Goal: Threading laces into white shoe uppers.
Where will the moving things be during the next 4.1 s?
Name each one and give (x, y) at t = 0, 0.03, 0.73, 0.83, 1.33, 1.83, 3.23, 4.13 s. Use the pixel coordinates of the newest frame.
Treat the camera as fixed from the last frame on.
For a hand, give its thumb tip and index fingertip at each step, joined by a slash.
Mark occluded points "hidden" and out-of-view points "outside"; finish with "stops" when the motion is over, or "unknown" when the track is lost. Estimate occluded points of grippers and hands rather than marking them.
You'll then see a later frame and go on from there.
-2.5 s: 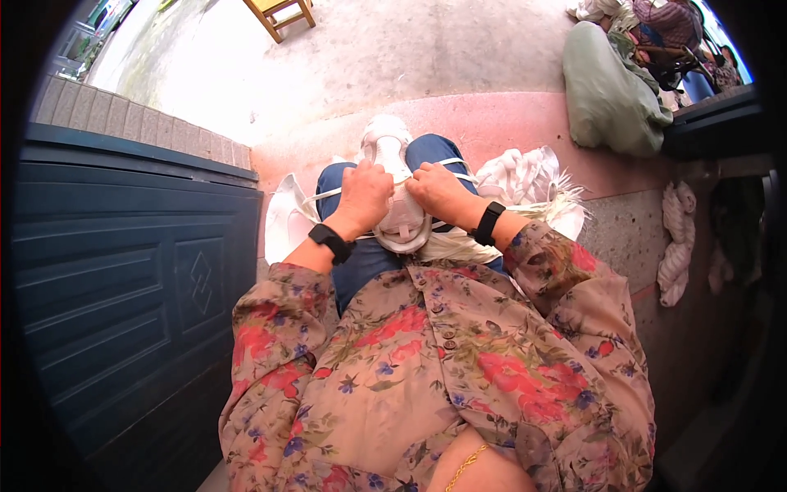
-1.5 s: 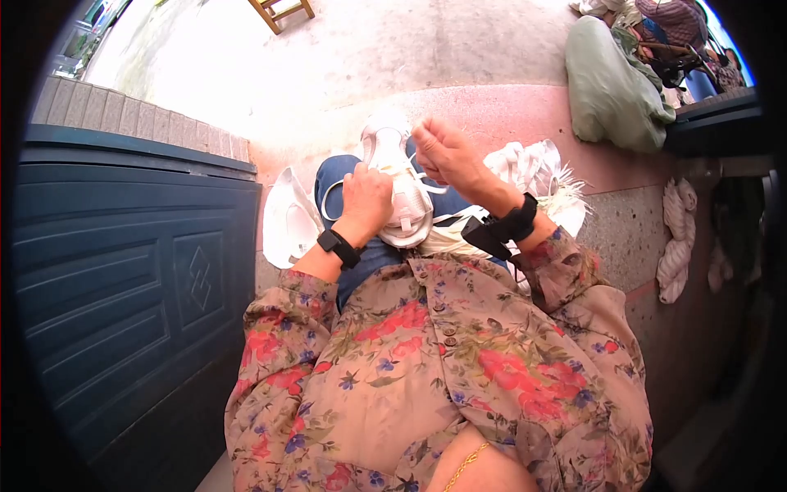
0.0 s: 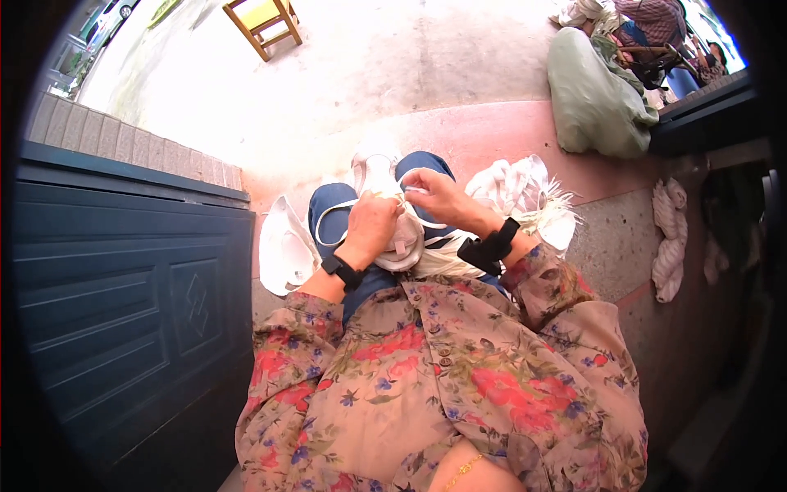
cream flat shoelace: (397, 194) (396, 194) (384, 197) (384, 197) (380, 199) (372, 203) (383, 203) (385, 208)
left hand: (400, 216)/(395, 210) (398, 216)/(392, 212) (391, 233)/(388, 229) (392, 233)/(390, 229) (365, 214)/(372, 194) (327, 214)/(327, 209) (364, 204)/(357, 207) (316, 180)/(320, 186)
right hand: (408, 195)/(408, 185) (407, 192)/(408, 184) (404, 210)/(406, 213) (401, 211)/(401, 215) (398, 206)/(392, 199) (416, 178)/(399, 166) (410, 214)/(414, 209) (613, 172)/(608, 180)

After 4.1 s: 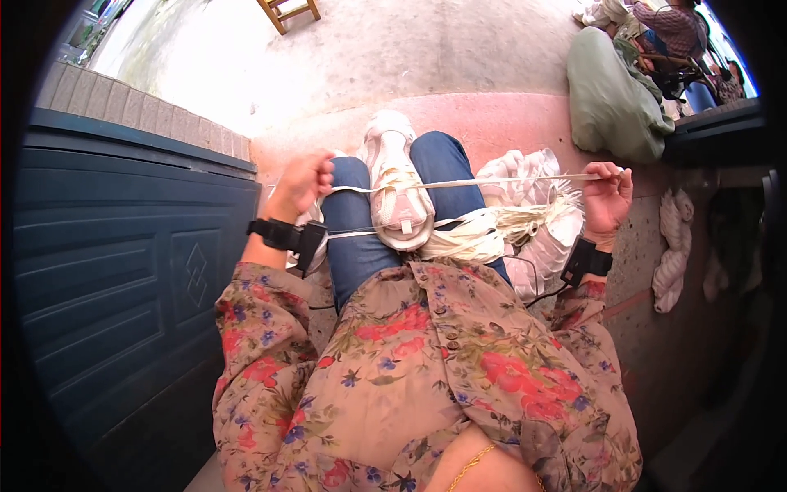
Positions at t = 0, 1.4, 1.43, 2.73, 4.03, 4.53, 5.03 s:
cream flat shoelace: (398, 184) (397, 185) (397, 185) (403, 183) (412, 172) (434, 181) (404, 182)
left hand: (328, 151)/(331, 158) (364, 199)/(365, 197) (364, 199)/(364, 198) (378, 199)/(379, 197) (407, 173)/(402, 171) (432, 168)/(429, 164) (386, 187)/(380, 183)
right hand: (630, 172)/(624, 179) (431, 188)/(433, 189) (431, 188)/(432, 189) (423, 195)/(430, 194) (422, 196)/(419, 193) (498, 145)/(501, 139) (442, 142)/(440, 140)

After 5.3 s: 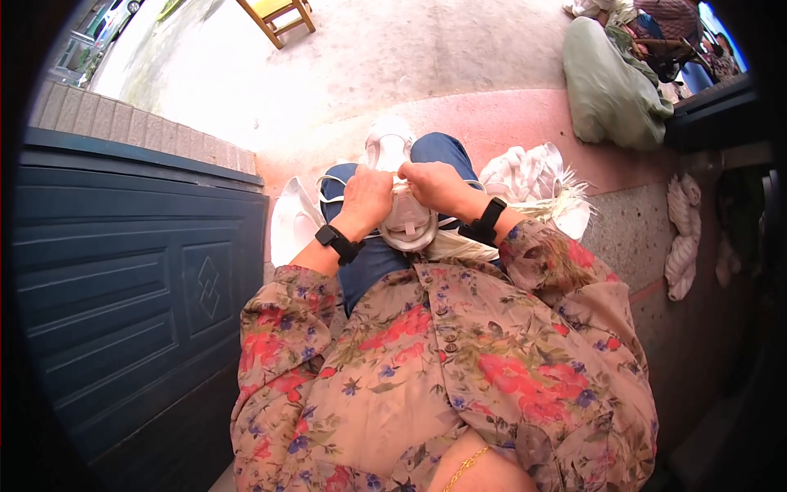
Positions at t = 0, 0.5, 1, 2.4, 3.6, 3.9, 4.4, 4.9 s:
cream flat shoelace: (400, 184) (407, 181) (417, 182) (389, 188) (417, 175) (401, 183) stops
left hand: (388, 191)/(383, 190) (399, 195)/(398, 191) (410, 179)/(408, 177) (356, 197)/(356, 194) (403, 177)/(408, 168) (338, 134)/(349, 140) (344, 193)/(347, 193) (367, 210)/(366, 210)
right hand: (414, 183)/(408, 177) (422, 184)/(419, 174) (421, 174)/(419, 170) (400, 199)/(396, 201) (547, 59)/(520, 75) (546, 62)/(524, 62) (444, 199)/(442, 199) (446, 194)/(448, 194)

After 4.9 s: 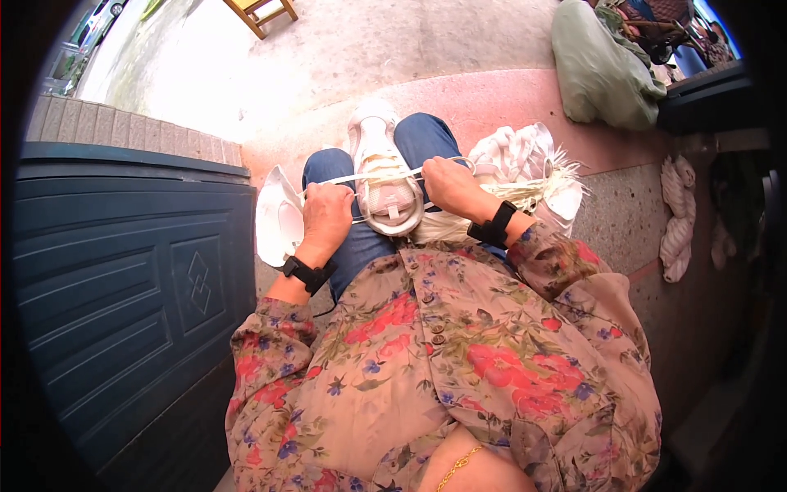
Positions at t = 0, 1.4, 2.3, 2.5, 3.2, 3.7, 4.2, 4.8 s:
white shoe upper: (278, 219) (278, 219) (278, 219) (278, 219) (207, 259) (304, 177) (376, 197) (371, 199)
left hand: (350, 196)/(349, 196) (364, 200)/(362, 199) (362, 143)/(363, 144) (288, 176)/(274, 163) (233, 225)/(228, 233) (319, 207)/(310, 214) (324, 231)/(330, 231) (296, 241)/(295, 259)
right hand: (431, 176)/(433, 176) (418, 191)/(411, 183) (383, 131)/(385, 131) (410, 111)/(414, 103) (501, 121)/(497, 136) (312, 168)/(337, 193) (419, 171)/(421, 184) (405, 170)/(402, 184)

